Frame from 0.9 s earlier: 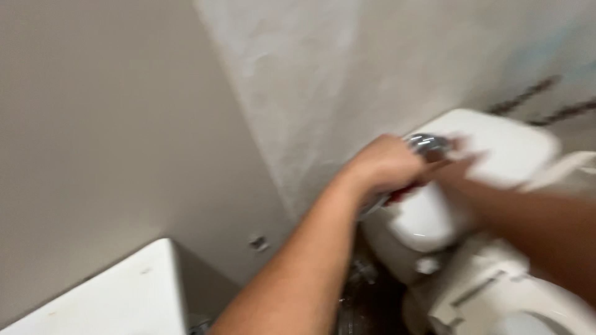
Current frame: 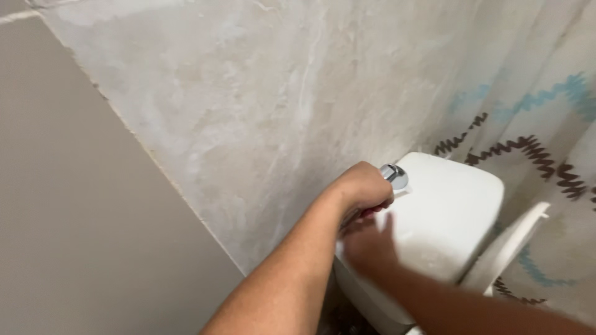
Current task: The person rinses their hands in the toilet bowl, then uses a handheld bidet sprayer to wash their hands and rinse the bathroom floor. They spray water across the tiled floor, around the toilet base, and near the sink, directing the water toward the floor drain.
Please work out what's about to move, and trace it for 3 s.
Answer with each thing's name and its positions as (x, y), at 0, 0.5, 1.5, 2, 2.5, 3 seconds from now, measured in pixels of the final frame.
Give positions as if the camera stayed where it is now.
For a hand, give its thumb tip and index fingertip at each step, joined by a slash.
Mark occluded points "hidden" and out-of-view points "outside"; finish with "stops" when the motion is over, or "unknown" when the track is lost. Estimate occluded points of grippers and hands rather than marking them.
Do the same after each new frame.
chrome handheld bidet sprayer: (376, 189) (386, 191) (383, 188) (370, 201) (417, 264) outside
white oval toilet lid: (503, 251) (503, 251) (503, 251) (503, 251) (503, 251) outside
left hand: (386, 199)/(386, 204) (401, 208)/(396, 211) (393, 209)/(389, 208) (377, 221)/(374, 222) (427, 288)/(422, 287) outside
right hand: (367, 223)/(375, 204) (406, 198)/(412, 189) (412, 185)/(430, 177) (368, 216)/(376, 204) (449, 250)/(459, 220) outside

